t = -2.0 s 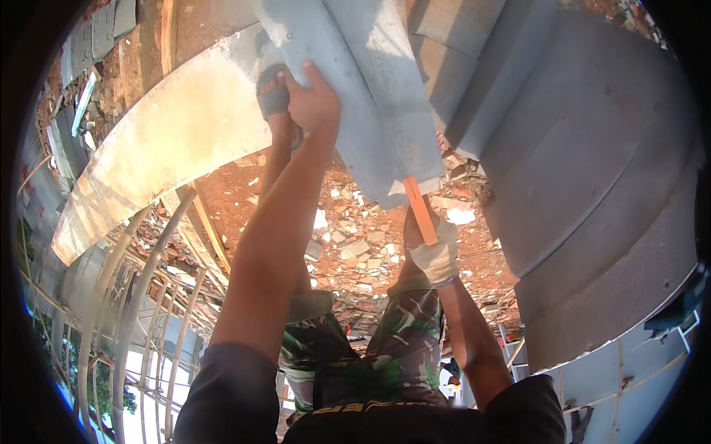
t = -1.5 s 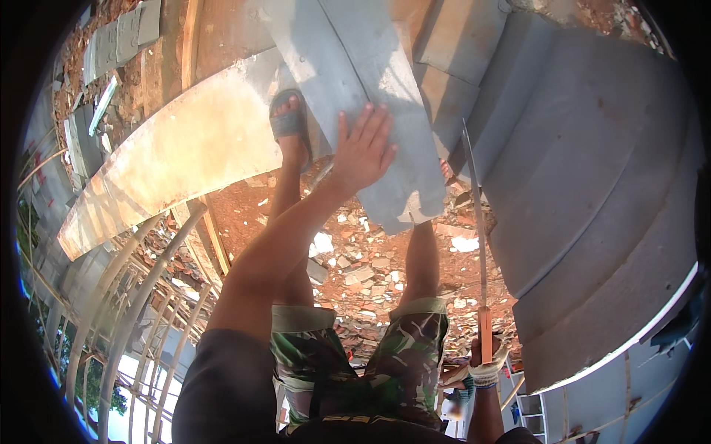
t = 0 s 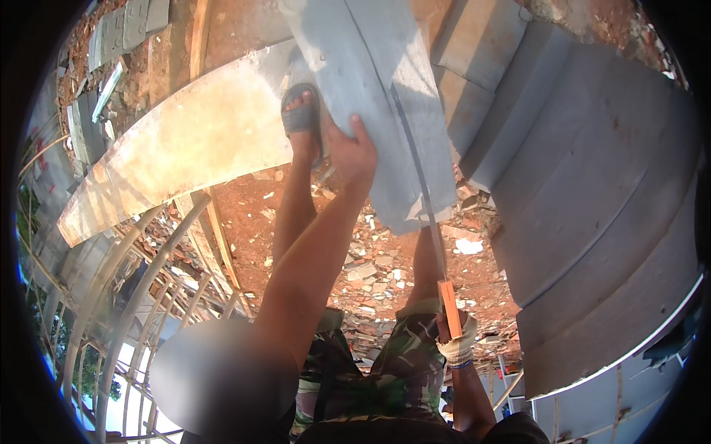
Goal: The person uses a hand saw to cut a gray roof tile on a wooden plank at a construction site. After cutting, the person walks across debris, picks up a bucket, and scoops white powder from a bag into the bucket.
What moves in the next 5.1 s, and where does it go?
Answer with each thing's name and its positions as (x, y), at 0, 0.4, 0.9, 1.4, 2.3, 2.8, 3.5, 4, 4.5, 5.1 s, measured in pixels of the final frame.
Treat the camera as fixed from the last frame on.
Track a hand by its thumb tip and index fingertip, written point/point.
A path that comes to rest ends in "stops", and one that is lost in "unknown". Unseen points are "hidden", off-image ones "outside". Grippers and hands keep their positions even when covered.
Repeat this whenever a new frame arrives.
large hand saw with orange handle: (431, 216) (432, 216) (429, 210) (425, 214) (400, 112) (407, 141) (427, 215) (419, 187) (410, 144) (419, 186)
left hand: (340, 104)/(317, 99) (355, 115)/(329, 113) (356, 115)/(330, 115) (355, 112)/(328, 111) (357, 109)/(330, 103) stops
right hand: (437, 312)/(444, 318) (440, 316)/(447, 320) (439, 309)/(445, 312) (429, 287)/(431, 277) (408, 175)/(410, 170) (414, 206)/(417, 205) (427, 248)/(430, 247) (425, 245)/(427, 239) (419, 209)/(422, 204) (423, 229)/(425, 225)

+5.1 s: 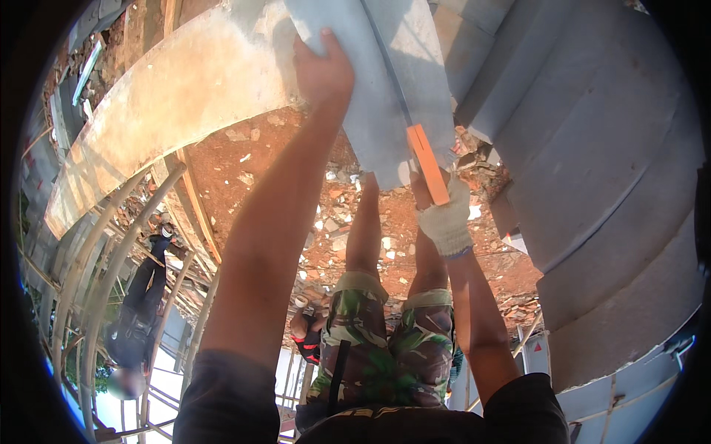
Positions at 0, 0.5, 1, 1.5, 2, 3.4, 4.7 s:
large hand saw with orange handle: (410, 120) (427, 180) (429, 187) (422, 164) (416, 139) (420, 175) (415, 170)
right hand: (416, 173)/(419, 168) (424, 203)/(427, 189) (423, 207)/(427, 198) (420, 206)/(422, 200) (418, 199)/(424, 203) (423, 226)/(429, 230) (417, 211)/(428, 200)

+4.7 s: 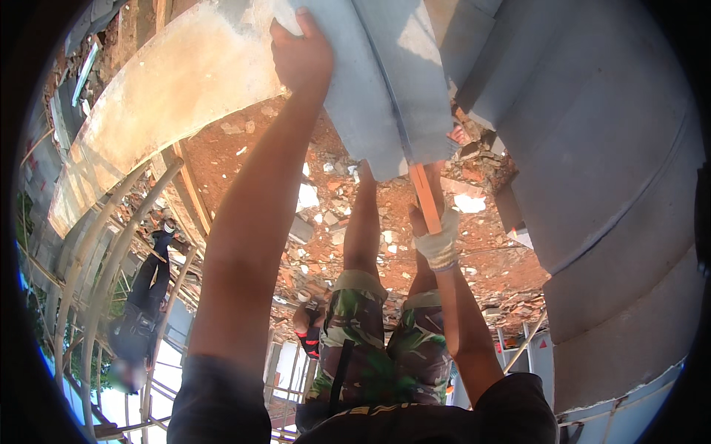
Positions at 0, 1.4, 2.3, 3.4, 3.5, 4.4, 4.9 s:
large hand saw with orange handle: (411, 159) (429, 225) (415, 163) (416, 172) (417, 176) (408, 145) (406, 130)
left hand: (308, 12)/(282, 23) (305, 10)/(275, 21) (345, 63)/(314, 69) (341, 49)/(322, 39) (343, 49)/(317, 35) (335, 53)/(314, 39) (338, 54)/(303, 45)
right hand: (413, 203)/(425, 191) (418, 239)/(433, 220) (427, 231)/(434, 224) (417, 215)/(422, 209) (422, 218)/(424, 214) (411, 187)/(412, 184) (409, 178)/(412, 171)

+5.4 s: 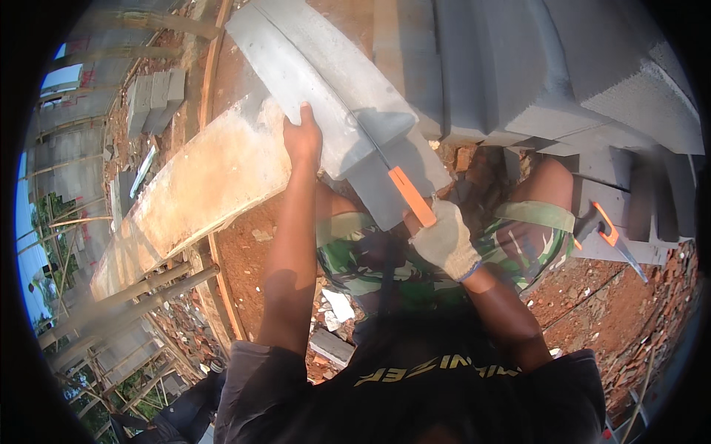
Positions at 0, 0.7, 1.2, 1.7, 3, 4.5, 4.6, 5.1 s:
large hand saw with orange handle: (390, 168) (380, 150) (390, 166) (411, 193) (414, 196) (412, 196) (407, 190) (383, 156)
right hand: (412, 215)/(414, 217) (405, 203)/(416, 209) (410, 214)/(411, 218) (420, 224)/(419, 208) (423, 226)/(420, 220) (417, 233)/(417, 216) (418, 230)/(421, 220) (409, 212)/(415, 211)

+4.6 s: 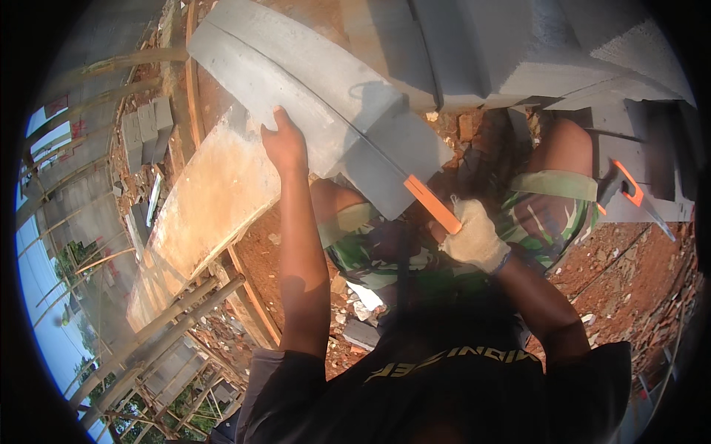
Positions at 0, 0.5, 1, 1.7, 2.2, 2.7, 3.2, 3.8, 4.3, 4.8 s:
large hand saw with orange handle: (404, 176) (372, 144) (394, 163) (401, 173) (419, 189) (405, 172) (416, 183) (409, 180) (422, 189) (430, 197)
right hand: (423, 217)/(425, 206) (410, 200)/(418, 197) (428, 220)/(437, 205) (439, 228)/(440, 217) (440, 230)/(438, 218) (447, 235)/(448, 228) (456, 244)/(449, 231) (447, 237)/(449, 230) (449, 238)/(448, 229) (454, 243)/(454, 235)

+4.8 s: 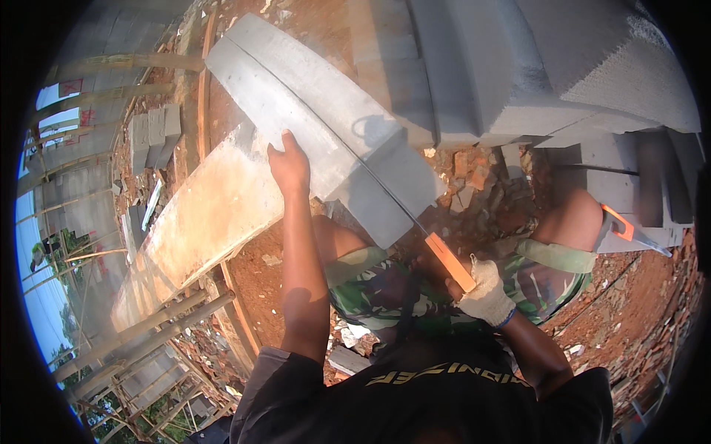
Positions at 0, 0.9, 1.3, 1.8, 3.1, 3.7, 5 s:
large hand saw with orange handle: (422, 229) (373, 167) (373, 155) (377, 161) (322, 107) (265, 66) (305, 101)
left hand: (286, 133)/(274, 144) (289, 132)/(276, 138) (293, 132)/(279, 137) (297, 129)/(286, 134) (297, 130)/(295, 145) (304, 136)/(295, 152) (294, 128)/(288, 146)
right hand: (443, 274)/(444, 266) (403, 221)/(411, 217) (406, 209)/(414, 204) (418, 212)/(422, 200) (344, 145)/(353, 143) (276, 95)/(294, 97) (314, 116)/(321, 110)

